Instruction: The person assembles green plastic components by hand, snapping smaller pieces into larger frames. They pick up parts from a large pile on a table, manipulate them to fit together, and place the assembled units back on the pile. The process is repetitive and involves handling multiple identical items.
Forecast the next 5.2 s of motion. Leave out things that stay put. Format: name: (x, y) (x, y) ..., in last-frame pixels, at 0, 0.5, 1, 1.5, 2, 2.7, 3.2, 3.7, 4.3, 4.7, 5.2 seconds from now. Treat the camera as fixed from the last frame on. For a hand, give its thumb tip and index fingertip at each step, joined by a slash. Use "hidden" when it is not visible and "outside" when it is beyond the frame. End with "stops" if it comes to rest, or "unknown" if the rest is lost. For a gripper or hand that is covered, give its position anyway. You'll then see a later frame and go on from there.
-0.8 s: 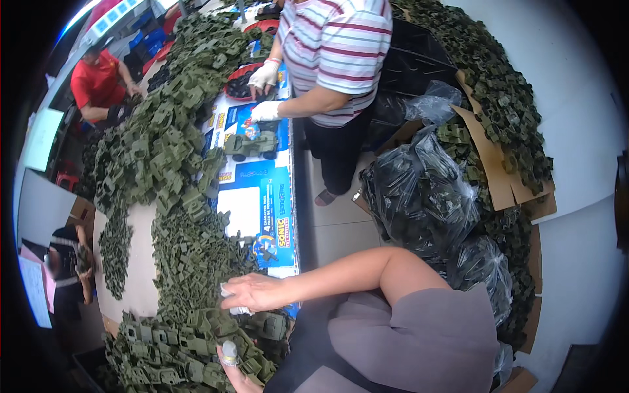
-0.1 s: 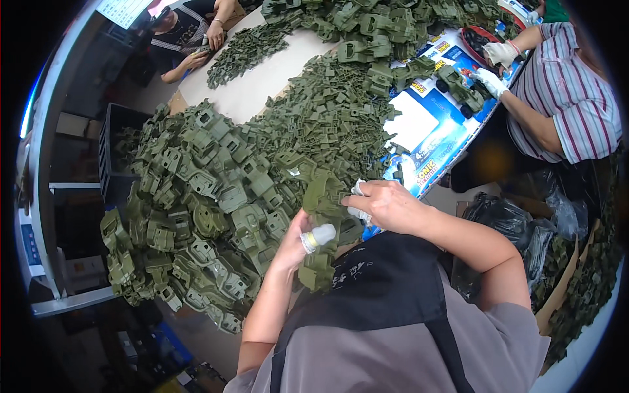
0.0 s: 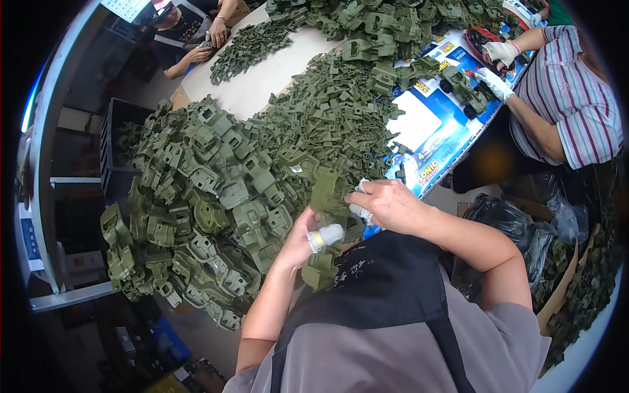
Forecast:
green plastic toy vehicle chassis: (324, 222) (332, 233) (327, 229) (330, 238) (338, 246) (292, 219) (288, 217) (285, 229) (359, 242) (357, 249) (331, 256)
green plastic toy jeep body shell: (299, 169) (299, 169) (299, 169) (299, 169) (299, 169) (299, 169) (297, 195) (288, 216) (356, 235) (355, 244) (328, 250)
left hand: (338, 231)/(332, 196) (346, 244)/(339, 208) (329, 217)/(326, 198) (307, 217)/(327, 212) (325, 219)/(336, 213) (277, 217)/(272, 205) (300, 211)/(273, 202) (286, 222)/(270, 215) (344, 258)/(351, 217) (348, 267)/(356, 226) (336, 268)/(321, 236)
right hand: (374, 209)/(350, 198) (369, 215)/(353, 205) (364, 213)/(348, 201) (393, 181)/(390, 169) (378, 250)/(364, 252) (334, 193)/(320, 161) (332, 229)/(321, 188) (338, 219)/(331, 196) (379, 246)/(361, 221) (377, 254)/(361, 231) (347, 250)/(329, 216)

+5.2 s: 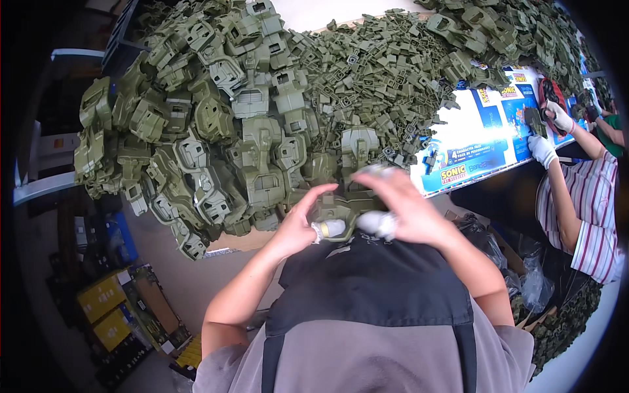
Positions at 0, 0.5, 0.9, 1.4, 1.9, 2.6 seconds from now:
green plastic toy vehicle chassis: (342, 216) (340, 216) (352, 214) (359, 204) (376, 207) (386, 156)
green plastic toy jeep body shell: (342, 208) (339, 210) (351, 206) (364, 195) (376, 194) (388, 143)
left hand: (340, 230)/(335, 188) (344, 236)/(333, 188) (343, 231)/(339, 187) (361, 212)/(363, 165) (346, 226)/(310, 152) (361, 158)/(349, 115)
right hand: (365, 218)/(362, 173) (343, 230)/(325, 183) (353, 210)/(328, 170) (389, 201)/(363, 154) (419, 214)/(414, 163) (428, 141)/(420, 121)

